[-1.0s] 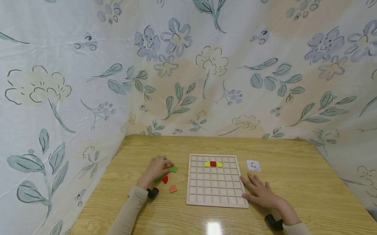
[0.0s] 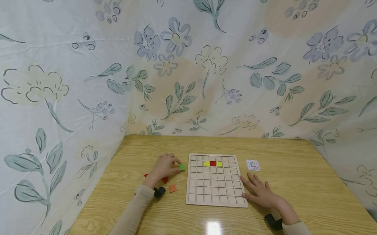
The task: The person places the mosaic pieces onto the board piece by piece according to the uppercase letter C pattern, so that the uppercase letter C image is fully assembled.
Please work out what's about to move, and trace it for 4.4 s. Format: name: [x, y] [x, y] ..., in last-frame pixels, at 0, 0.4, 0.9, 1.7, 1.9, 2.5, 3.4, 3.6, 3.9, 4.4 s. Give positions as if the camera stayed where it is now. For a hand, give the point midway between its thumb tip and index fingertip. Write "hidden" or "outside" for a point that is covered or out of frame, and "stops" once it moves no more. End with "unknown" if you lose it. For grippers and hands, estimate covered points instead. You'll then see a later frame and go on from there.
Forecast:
green square tile: [183, 167] [189, 168] [196, 168] [207, 169] stops
left hand: [182, 168] [188, 169] [196, 169] [206, 170] [206, 170] [207, 170] [201, 170] [199, 169] [194, 171] [180, 173]

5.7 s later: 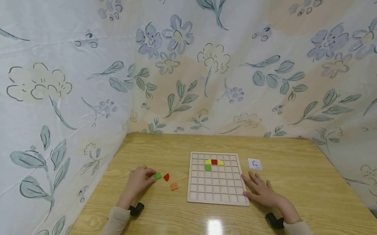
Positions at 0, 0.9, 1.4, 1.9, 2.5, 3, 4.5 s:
green square tile: [157, 176] [159, 174] [165, 173] [175, 173] [185, 174] [193, 174] [208, 173]
left hand: [157, 177] [158, 176] [164, 175] [175, 175] [186, 175] [194, 175] [209, 174]

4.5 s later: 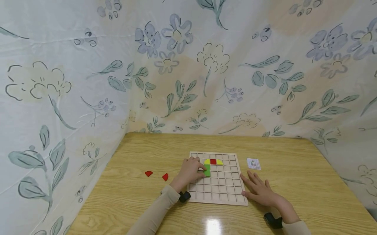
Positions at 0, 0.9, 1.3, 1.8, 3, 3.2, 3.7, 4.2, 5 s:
red quarter-circle tile: [148, 173] [148, 173] [148, 173] [148, 173] [148, 173] [148, 173] [148, 173] [150, 172] [162, 172]
left hand: [208, 174] [204, 173] [198, 173] [186, 173] [154, 175] [151, 174] [149, 175] [152, 175] [164, 175]

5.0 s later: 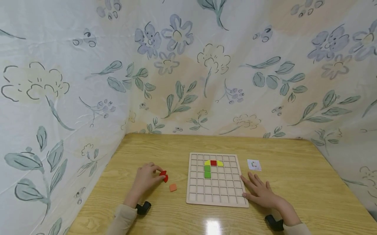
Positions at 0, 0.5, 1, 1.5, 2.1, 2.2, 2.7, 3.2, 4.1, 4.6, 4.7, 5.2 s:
red quarter-circle tile: [163, 173] [171, 174] [180, 175] [190, 177] [198, 177] [200, 178] [203, 178] [204, 178] [204, 179] [206, 180] stops
left hand: [165, 176] [173, 176] [183, 178] [192, 180] [201, 181] [202, 181] [205, 181] [203, 179] [205, 178] [207, 180] stops

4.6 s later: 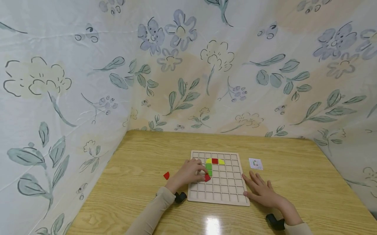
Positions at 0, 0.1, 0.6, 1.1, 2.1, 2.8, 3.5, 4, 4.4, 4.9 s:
left hand: [208, 178] [208, 178] [208, 180] [209, 181] [206, 180] [192, 175] [178, 182] [173, 189] [173, 188] [179, 184]

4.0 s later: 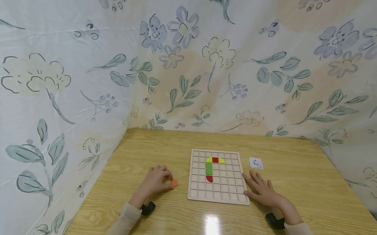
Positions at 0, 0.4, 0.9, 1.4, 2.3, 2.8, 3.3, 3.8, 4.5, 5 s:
orange square tile: [174, 183] [175, 182] [180, 179] [188, 179] [201, 180] [209, 179] [215, 179] stops
left hand: [174, 186] [174, 185] [180, 181] [188, 181] [201, 182] [209, 181] [216, 181] [219, 180] [219, 181] [213, 178]

